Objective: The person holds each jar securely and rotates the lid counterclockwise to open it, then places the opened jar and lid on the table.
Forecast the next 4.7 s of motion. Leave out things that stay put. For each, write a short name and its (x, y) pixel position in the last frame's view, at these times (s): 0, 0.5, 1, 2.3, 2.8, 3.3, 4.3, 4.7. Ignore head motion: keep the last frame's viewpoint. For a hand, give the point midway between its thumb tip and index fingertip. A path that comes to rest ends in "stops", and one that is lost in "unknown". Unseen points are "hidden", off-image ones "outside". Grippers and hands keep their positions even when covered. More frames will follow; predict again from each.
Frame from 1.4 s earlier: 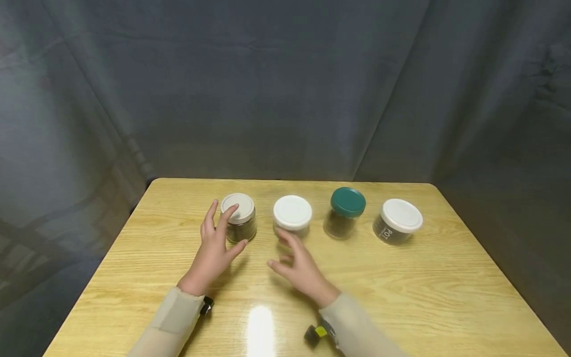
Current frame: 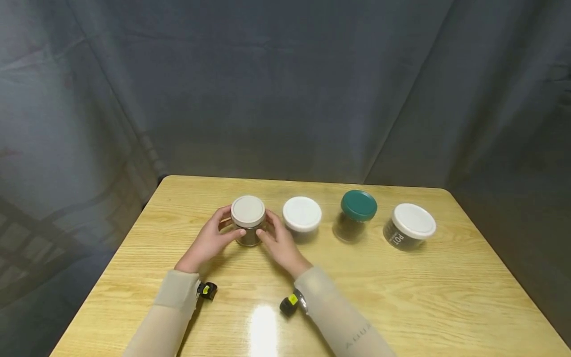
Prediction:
clear glass jar: (249, 230) (250, 237) (253, 244) stops
beige jar lid: (248, 210) (249, 217) (252, 224) stops
left hand: (241, 219) (241, 228) (243, 234) (242, 229) (244, 228) (242, 229) (246, 227) (239, 224)
right hand: (263, 221) (264, 229) (268, 237) stops

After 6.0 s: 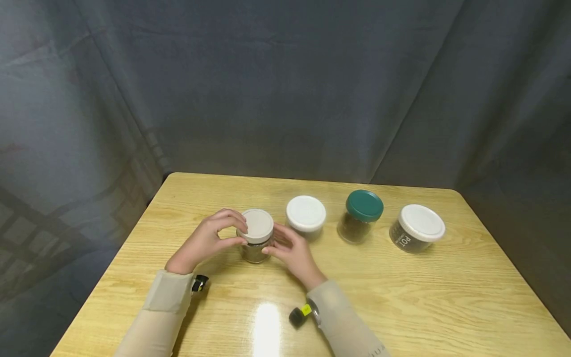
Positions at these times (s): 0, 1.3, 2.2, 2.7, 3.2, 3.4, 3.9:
clear glass jar: (256, 246) (256, 245) (256, 242) (254, 238) (254, 232) (254, 229) (251, 220)
beige jar lid: (255, 225) (255, 223) (250, 217) (231, 209) (219, 215) (218, 221) (229, 242)
left hand: (247, 241) (247, 242) (245, 232) (223, 217) (212, 211) (211, 215) (224, 231)
right hand: (270, 239) (269, 238) (266, 238) (267, 238) (266, 232) (265, 229) (261, 221)

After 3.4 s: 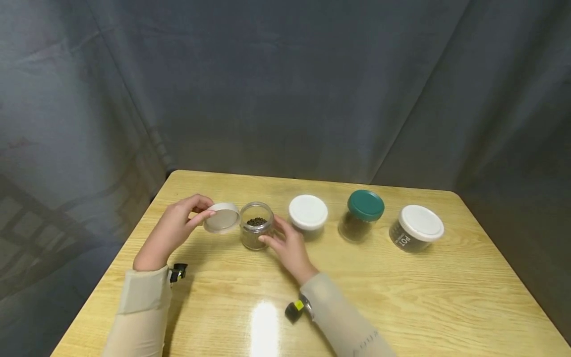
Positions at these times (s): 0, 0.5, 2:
clear glass jar: (257, 227) (254, 218) (254, 213)
beige jar lid: (222, 218) (232, 239) (245, 251)
left hand: (215, 212) (227, 228) (237, 246)
right hand: (268, 227) (264, 219) (263, 212)

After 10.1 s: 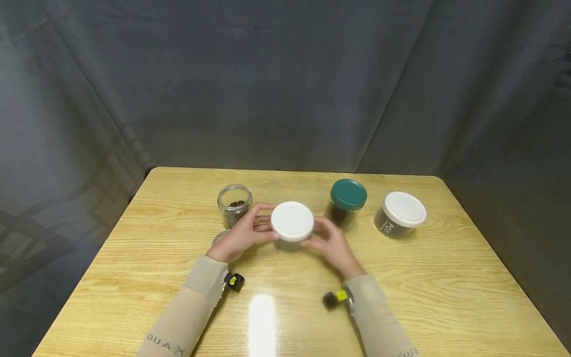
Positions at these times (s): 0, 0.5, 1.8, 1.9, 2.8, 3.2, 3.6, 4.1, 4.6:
translucent plastic jar: (291, 242) (291, 242) (292, 242) (292, 242) (292, 241) (291, 233) (290, 230) (293, 223) (295, 214)
white plastic lid: (292, 220) (292, 220) (292, 220) (292, 220) (292, 220) (290, 211) (284, 203) (270, 197) (260, 210)
left hand: (280, 224) (280, 221) (290, 237) (290, 238) (292, 237) (289, 224) (277, 212) (263, 202) (259, 202)
right hand: (307, 233) (307, 233) (307, 232) (307, 232) (306, 232) (305, 232) (306, 232) (308, 229) (309, 220)

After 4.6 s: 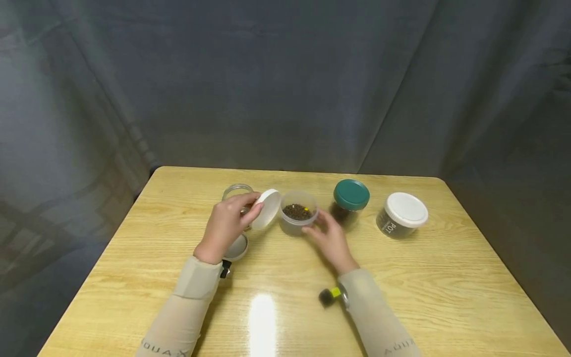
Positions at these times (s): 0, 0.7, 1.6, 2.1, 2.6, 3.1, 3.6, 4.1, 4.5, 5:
white plastic lid: (265, 209) (274, 239) (292, 257) (292, 257) (290, 256) (290, 250) stops
left hand: (263, 202) (276, 220) (285, 239) (277, 249) (274, 246) (279, 241) (282, 239) (301, 240) (337, 224) (340, 209)
right hand: (312, 220) (309, 214) (307, 215) (306, 216) (306, 216) (308, 216) (327, 221) (357, 224) (369, 213) (367, 209)

